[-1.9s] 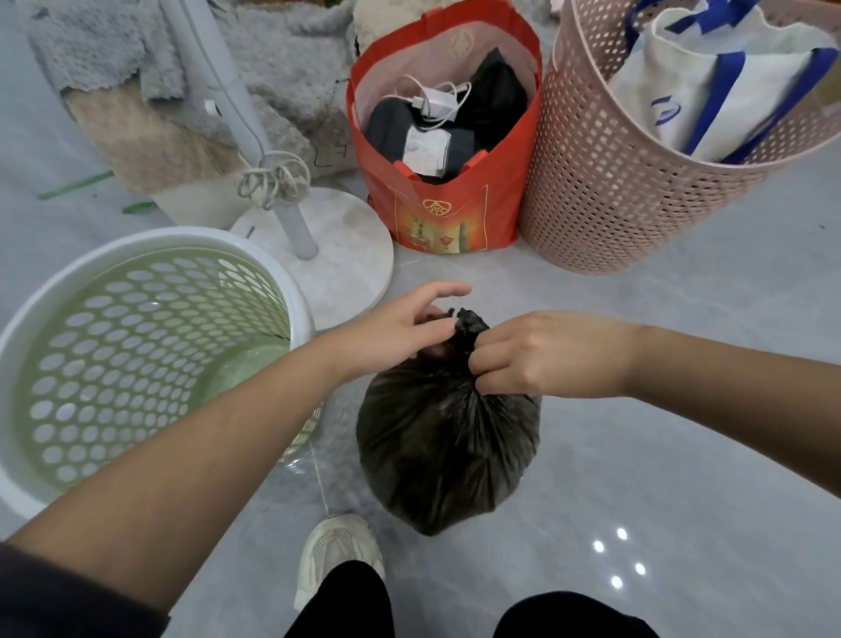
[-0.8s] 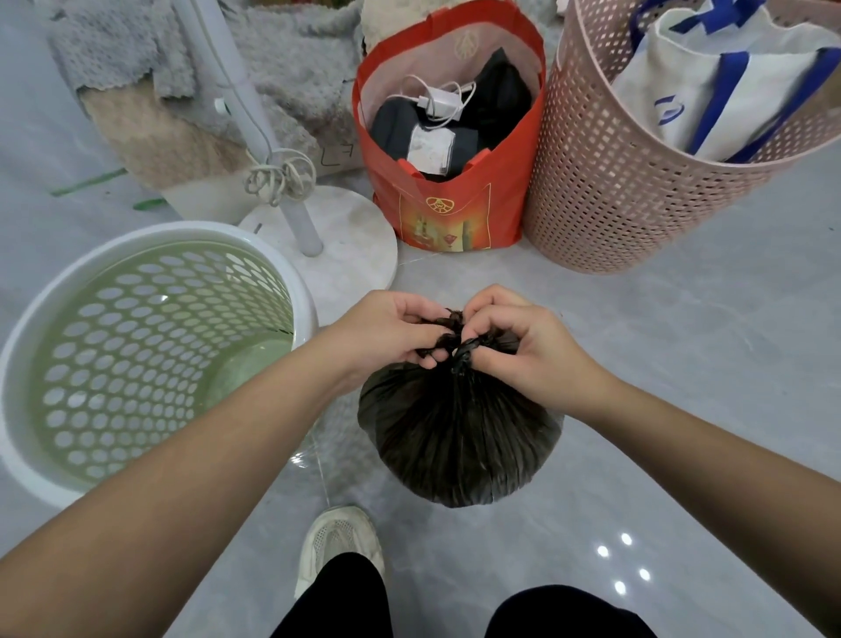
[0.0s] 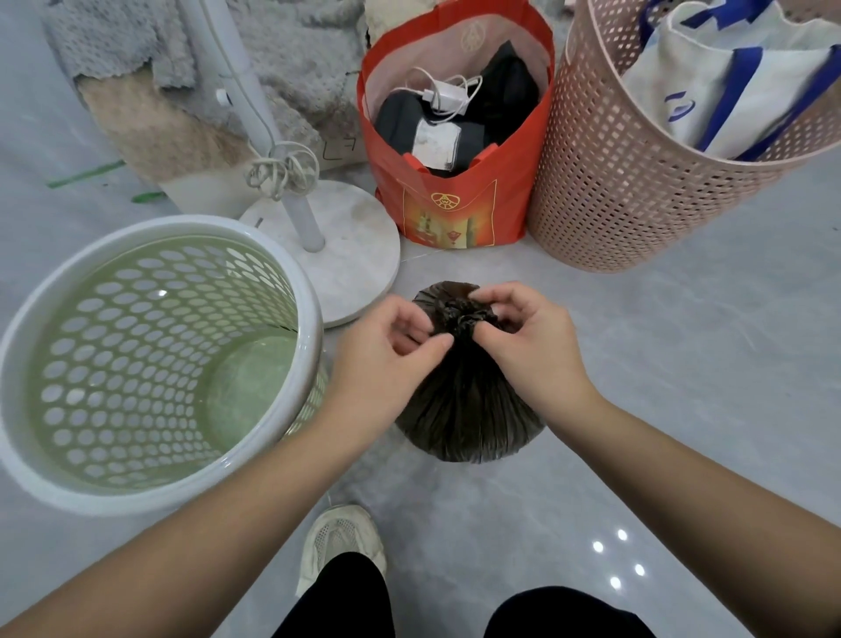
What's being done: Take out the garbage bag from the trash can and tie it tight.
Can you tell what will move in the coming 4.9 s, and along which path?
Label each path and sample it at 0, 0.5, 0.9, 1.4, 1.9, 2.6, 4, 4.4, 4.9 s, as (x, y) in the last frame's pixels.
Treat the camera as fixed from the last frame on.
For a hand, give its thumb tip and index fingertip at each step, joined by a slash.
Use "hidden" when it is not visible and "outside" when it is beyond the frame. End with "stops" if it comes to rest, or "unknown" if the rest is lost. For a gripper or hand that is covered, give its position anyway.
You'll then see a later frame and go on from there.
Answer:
round black garbage bag: (464, 381) (451, 389) (442, 397) (440, 397) (425, 400) (397, 387) (204, 396) (191, 394) (129, 346)
green perforated wastebasket: (164, 362) (164, 362) (164, 362) (164, 362) (164, 362) (87, 362) outside outside hidden
left hand: (451, 335)/(432, 325) (438, 329)/(450, 330) (435, 342)/(437, 336) (437, 343)/(434, 349) (416, 323)/(419, 333) (280, 364)/(254, 335) outside outside outside
right hand: (475, 325)/(471, 304) (452, 330)/(453, 331) (454, 345)/(451, 364) (448, 355)/(453, 340) (426, 353)/(445, 363) (395, 332)/(411, 339) (207, 338)/(222, 348) (190, 348)/(209, 356) (160, 276)/(197, 283)

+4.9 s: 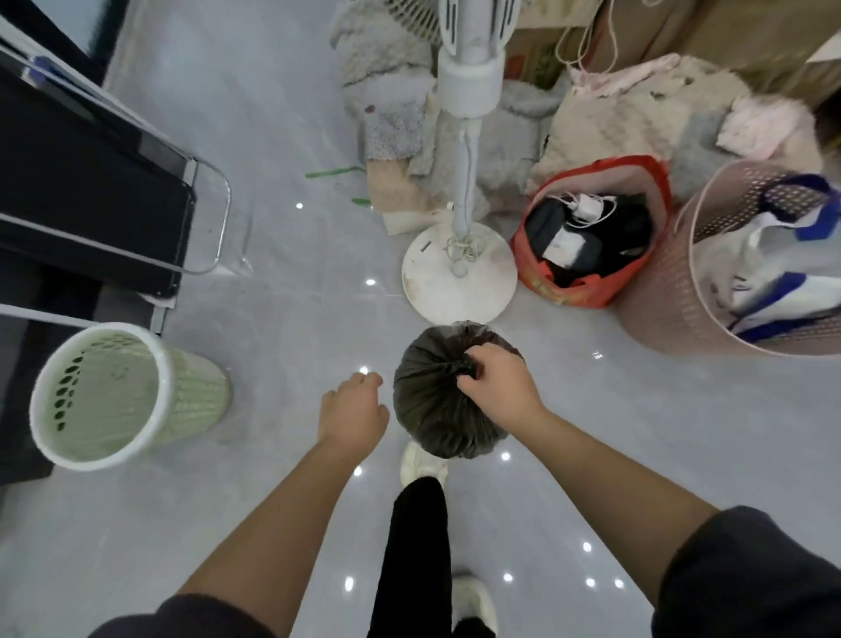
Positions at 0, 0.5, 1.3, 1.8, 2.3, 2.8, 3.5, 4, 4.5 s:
round black garbage bag: (449, 392) (568, 408) outside outside outside outside outside outside outside
left hand: (381, 399)/(378, 377) (629, 405)/(629, 378) outside outside outside outside outside outside outside
right hand: (461, 374)/(469, 379) (677, 411)/(662, 393) outside outside unknown

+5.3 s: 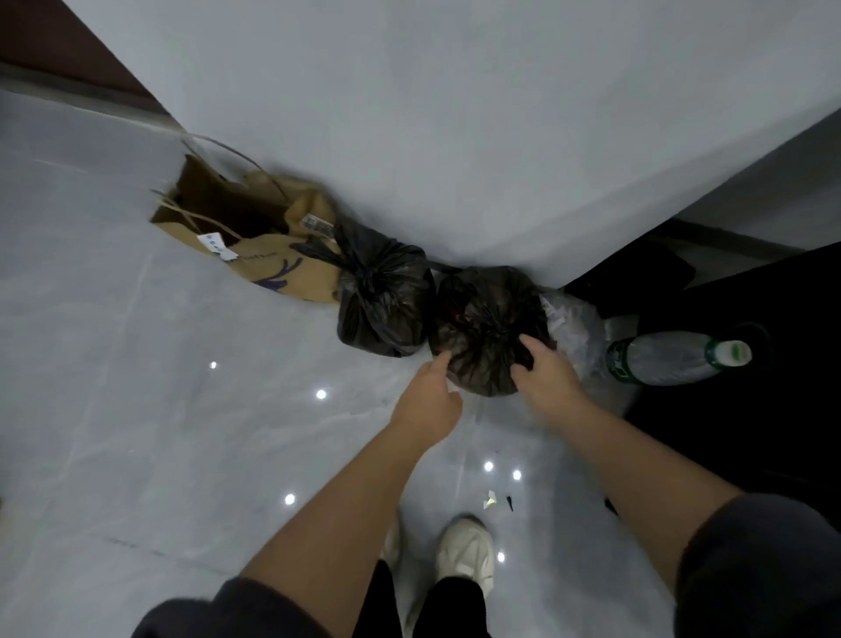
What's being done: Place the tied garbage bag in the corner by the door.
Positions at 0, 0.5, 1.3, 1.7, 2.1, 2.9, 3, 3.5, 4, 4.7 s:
left hand: (456, 388)/(448, 349) outside unknown
right hand: (517, 363)/(524, 333) outside/(447, 632) unknown

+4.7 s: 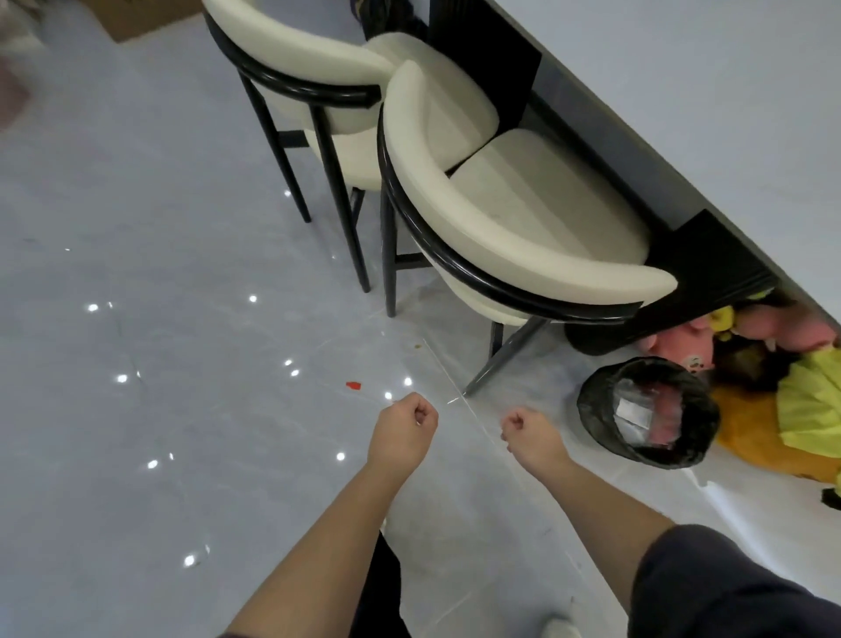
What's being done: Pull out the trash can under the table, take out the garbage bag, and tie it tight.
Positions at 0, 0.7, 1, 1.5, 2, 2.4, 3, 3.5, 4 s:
black garbage bag with red and clear wrappers: (648, 412) (657, 402) (618, 408) (492, 444) (442, 435) (434, 439) (330, 364) (301, 321) (306, 309)
beige plastic trash can: (641, 417) (641, 424) (605, 427) (481, 451) (427, 436) (418, 435) (303, 342) (269, 299) (278, 300)
left hand: (429, 413)/(433, 420) (511, 426)/(510, 432) (494, 437)/(495, 442) (400, 452)/(403, 459) (385, 454)/(382, 453) (368, 448)/(369, 443) (245, 362)/(247, 362) (221, 311)/(224, 313) (225, 289)/(236, 303)
right hand: (504, 422)/(501, 433) (603, 423)/(619, 415) (570, 432)/(575, 422) (433, 453)/(439, 446) (434, 425)/(444, 420) (473, 438)/(478, 431) (366, 341)/(370, 337) (323, 302)/(325, 301) (323, 296)/(330, 289)

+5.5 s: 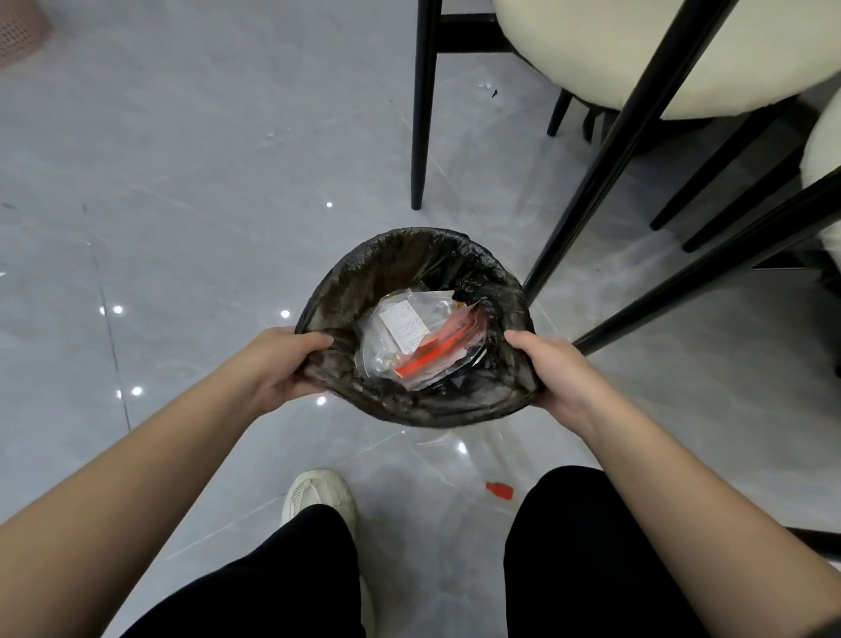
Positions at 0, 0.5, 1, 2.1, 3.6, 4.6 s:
black garbage bag with red and clear wrappers: (420, 329) (420, 319) (426, 309) (421, 299) (420, 289) (426, 260)
left hand: (330, 344)/(335, 344) (326, 267)/(331, 293) (325, 221)/(309, 217) (261, 219)/(273, 235) (376, 226)/(366, 226) (385, 176)/(412, 145)
right hand: (501, 336)/(494, 345) (521, 283)/(505, 298) (528, 244)/(518, 239) (578, 243)/(567, 232) (417, 241)/(399, 242) (428, 160)/(419, 136)

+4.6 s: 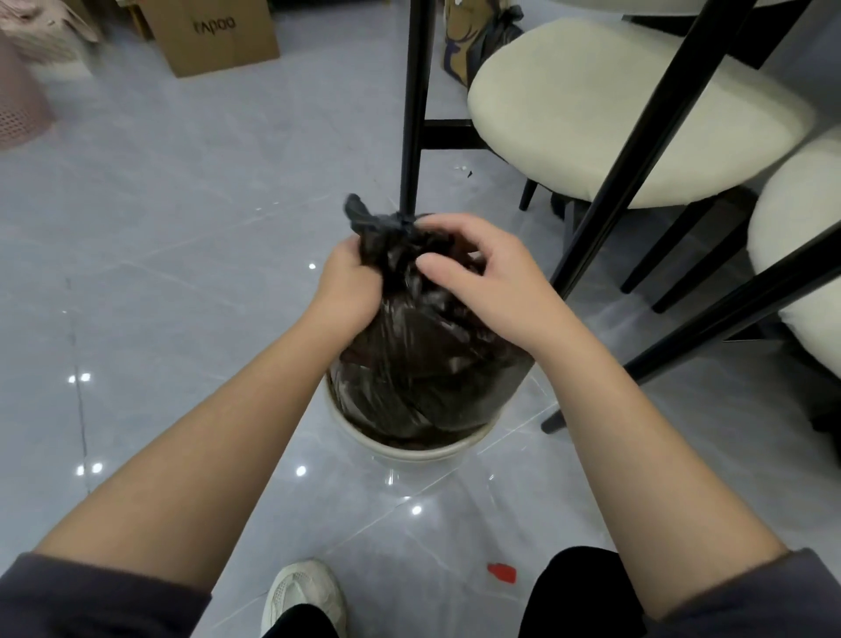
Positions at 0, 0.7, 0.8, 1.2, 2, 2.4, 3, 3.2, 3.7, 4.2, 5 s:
black garbage bag with red and clear wrappers: (423, 342) (332, 237) (309, 224) (299, 332) (362, 439) (382, 454) (408, 451) (412, 449) (394, 432) (402, 425) (365, 424)
beige plastic trash can: (414, 408) (436, 364) (445, 346) (450, 310) (446, 305) stops
left hand: (381, 264)/(407, 237) (222, 122)/(225, 91) (194, 115)/(199, 82) (256, 252)/(275, 250) (359, 392)/(363, 384) (411, 396)/(412, 380) (345, 395)/(364, 354) (421, 449)/(404, 377) (333, 403)/(340, 369) (405, 428)/(387, 382) (316, 402)/(336, 366)
right hand: (425, 255)/(415, 233) (505, 366)/(498, 365) (512, 364)/(509, 358) (493, 330)/(499, 340) (392, 416)/(386, 394) (356, 437)/(363, 391) (406, 395)/(412, 410) (405, 384)/(402, 361) (388, 360)/(382, 363) (351, 323)/(351, 337) (356, 339)/(349, 354)

